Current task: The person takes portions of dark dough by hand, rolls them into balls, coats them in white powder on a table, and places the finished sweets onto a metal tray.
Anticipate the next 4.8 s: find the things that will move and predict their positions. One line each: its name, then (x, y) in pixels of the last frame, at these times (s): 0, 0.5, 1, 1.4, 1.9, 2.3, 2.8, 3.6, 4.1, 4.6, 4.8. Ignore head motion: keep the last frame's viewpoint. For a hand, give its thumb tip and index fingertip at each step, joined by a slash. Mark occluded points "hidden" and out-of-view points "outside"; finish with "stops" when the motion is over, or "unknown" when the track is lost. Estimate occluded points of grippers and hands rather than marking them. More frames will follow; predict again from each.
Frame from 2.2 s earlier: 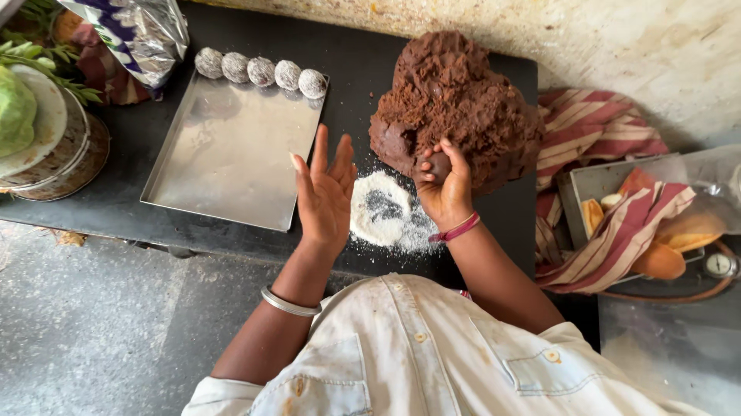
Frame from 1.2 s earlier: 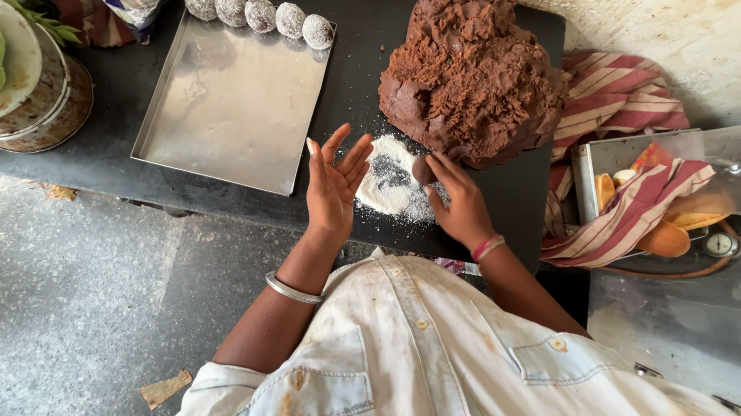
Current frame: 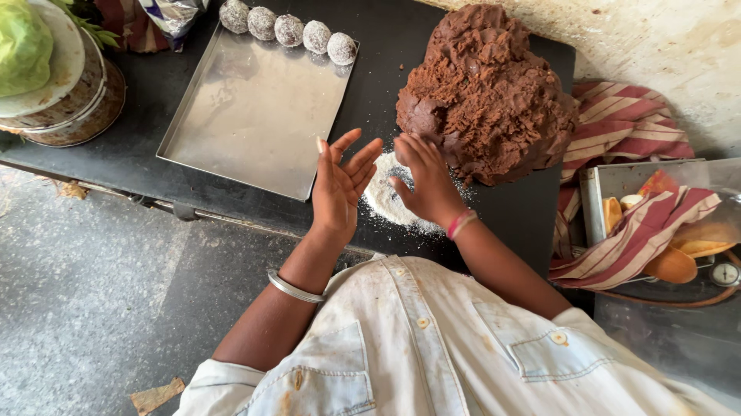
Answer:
dark dough ball: (405, 156) (389, 163) (389, 159) (395, 174) (385, 154) (387, 153) (414, 177) (400, 177) (400, 179) (405, 186) (400, 166)
left hand: (318, 145)/(357, 133) (302, 151)/(338, 138) (308, 159)/(334, 146) (322, 157)/(341, 150) (324, 153)/(335, 146) (330, 148)/(341, 146) (332, 154)/(344, 158) (309, 157)/(325, 158) (346, 145)/(359, 151) (354, 160)/(371, 166) (356, 164)/(374, 167)
right hand: (392, 178)/(402, 138) (386, 183)/(388, 150) (384, 172)/(384, 143) (395, 214)/(398, 175) (399, 181)/(405, 180) (384, 184)/(375, 159) (434, 202)/(431, 186) (411, 205)/(408, 174) (400, 197)/(406, 170) (406, 214)/(401, 182) (405, 173)/(406, 155)

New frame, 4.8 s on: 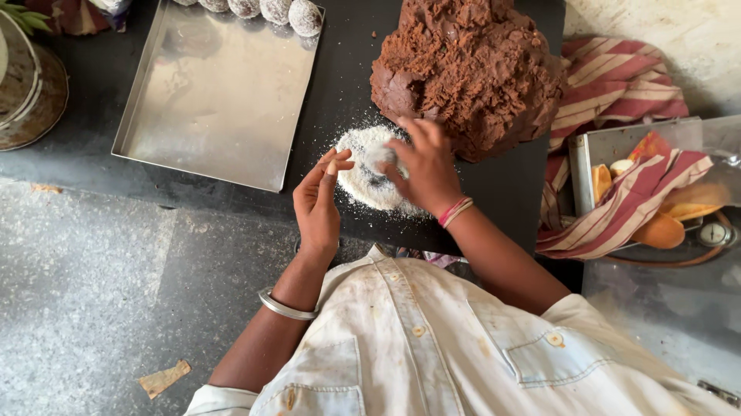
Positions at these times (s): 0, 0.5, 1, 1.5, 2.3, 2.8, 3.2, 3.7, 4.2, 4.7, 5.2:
dark dough ball: (381, 159) (403, 158) (416, 189) (415, 177) (428, 170) (381, 165) (368, 170) (315, 111) (164, 20) (158, 11) (158, 11)
left hand: (330, 166)/(351, 167) (321, 170)/(342, 169) (310, 157)/(323, 145) (332, 160)/(341, 145) (309, 160)/(316, 149) (265, 154)/(276, 146) (247, 144)/(263, 137) (226, 129)/(215, 117) (220, 122)/(202, 109) (219, 119)/(201, 107) (277, 105)/(254, 93)
right hand: (386, 166)/(386, 148) (395, 181)/(400, 147) (420, 201)/(427, 169) (410, 190)/(422, 166) (419, 189)/(419, 157) (383, 188)/(380, 147) (358, 192)/(342, 162) (281, 126)/(264, 87) (126, 22)/outside (282, 100)/(276, 76) (417, 183)/(415, 158)

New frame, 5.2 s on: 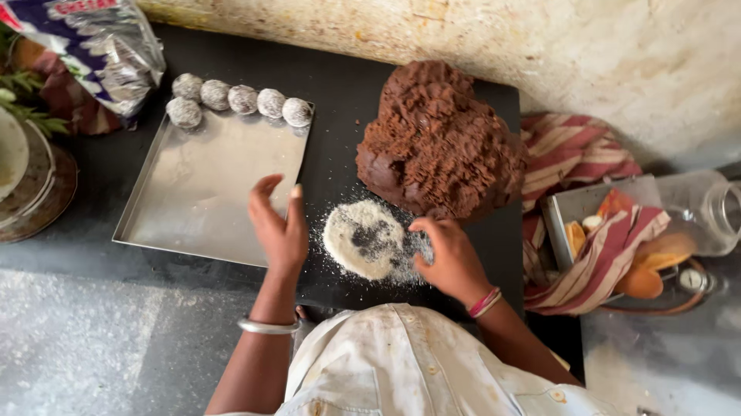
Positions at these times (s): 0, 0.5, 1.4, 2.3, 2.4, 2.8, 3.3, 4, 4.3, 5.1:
dark dough ball: hidden hidden (475, 129) (518, 151) (518, 157) (520, 160) (503, 150) (490, 130) (508, 144) (506, 158)
left hand: (291, 189)/(271, 179) (413, 226)/(397, 185) (409, 227)/(401, 194) (392, 239)/(388, 214) (392, 246)/(390, 218) (395, 239)/(390, 213) (384, 226)/(380, 204) (384, 225)/(379, 205) (389, 225)/(383, 205) (403, 238)/(398, 217)
right hand: (418, 252)/(416, 230) (461, 197)/(491, 151) (467, 137)/(460, 123) (512, 145)/(516, 128) (527, 153)/(525, 135) (546, 141)/(539, 131) (514, 125)/(512, 118) (516, 127)/(500, 117) (544, 129)/(506, 121) (518, 137)/(510, 133)

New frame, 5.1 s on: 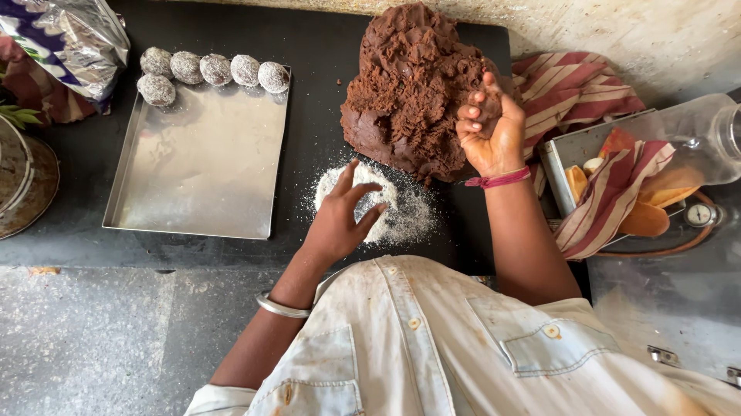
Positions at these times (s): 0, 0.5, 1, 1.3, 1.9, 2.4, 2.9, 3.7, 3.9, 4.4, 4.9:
dark dough ball: (489, 112) (490, 83) (471, 118) (497, 132) (494, 113) (538, 94) (499, 105) (522, 111) (480, 124) (447, 187) (420, 178)
left hand: (383, 205)/(377, 184) (373, 210)/(364, 188) (367, 188)/(356, 170) (368, 195)/(359, 179) (367, 190)/(362, 172) (370, 190)/(365, 174) (378, 200)/(375, 183) (373, 183)/(375, 172) (382, 158)/(382, 140) (427, 155)/(450, 107) (371, 167)/(435, 109)
right hand: (501, 88)/(491, 83) (517, 76)/(490, 63) (479, 89)/(473, 86) (521, 90)/(504, 116) (483, 109)/(490, 93) (537, 97)/(547, 78) (487, 119)/(503, 90) (560, 81)/(536, 90) (509, 80)/(490, 104) (487, 182)/(499, 102) (461, 186)/(502, 97)

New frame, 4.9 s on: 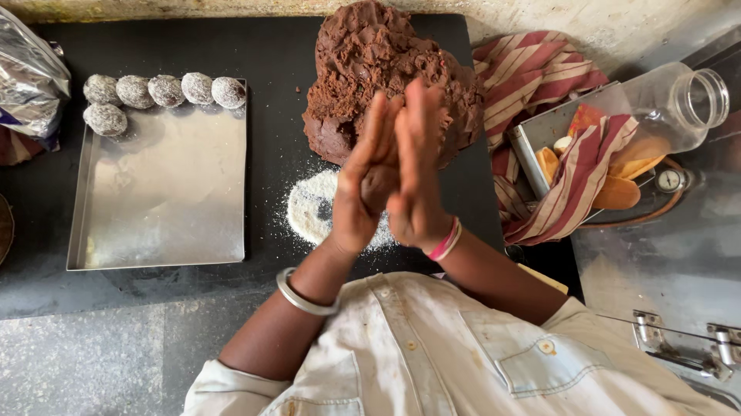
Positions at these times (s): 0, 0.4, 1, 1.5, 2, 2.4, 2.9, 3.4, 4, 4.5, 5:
dark dough ball: (380, 186) (373, 192) (367, 202) (357, 208) (337, 198) (342, 206) (337, 199) (327, 202) (322, 214) (308, 223) (303, 221)
left hand: (326, 182)/(386, 112) (332, 149)/(405, 156) (309, 174)/(386, 164) (309, 168)/(386, 166) (292, 164)/(356, 157) (303, 167)/(365, 167) (304, 159)/(365, 159) (290, 166)/(345, 158) (281, 180)/(335, 168) (265, 194)/(317, 177) (268, 191)/(310, 173)
right hand: (422, 189)/(449, 94) (451, 112)/(457, 94) (490, 114)/(481, 103) (444, 156)/(421, 144) (452, 127)/(451, 117) (454, 136)/(449, 123) (395, 169)/(386, 167) (467, 178)/(469, 165) (337, 209)/(328, 198) (301, 243)/(290, 235) (306, 232)/(293, 195)

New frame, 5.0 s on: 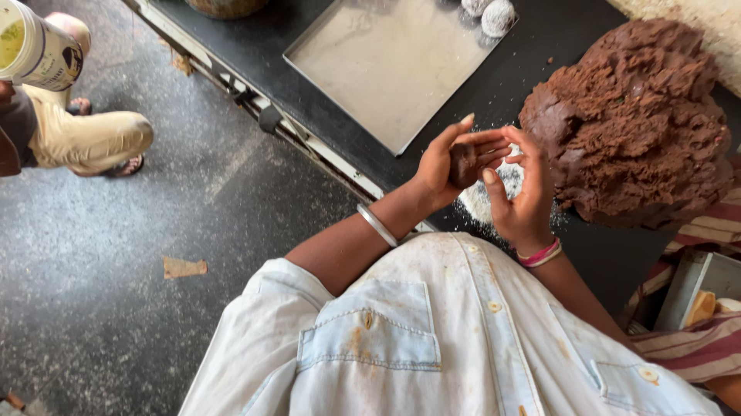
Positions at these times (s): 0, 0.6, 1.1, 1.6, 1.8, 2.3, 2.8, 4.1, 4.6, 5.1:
dark dough ball: (463, 165) (477, 181) (475, 186) (495, 179) (544, 177) (600, 220) (533, 212) (602, 181) (626, 192) (619, 183)
left hand: (467, 118)/(505, 133) (488, 148)/(509, 149) (489, 150)/(508, 159) (502, 128)/(538, 150) (553, 126)/(601, 138) (565, 234)/(630, 182) (522, 181)/(559, 110) (556, 163)/(613, 114) (611, 179)/(654, 112) (615, 156)/(658, 68)
right hand: (485, 170)/(508, 132) (508, 180)/(557, 144) (527, 191)/(573, 163) (555, 202)/(591, 165) (572, 231)/(640, 168) (718, 219)/outside (568, 279)/(625, 171) (705, 182)/(734, 105) outside (731, 256)/outside

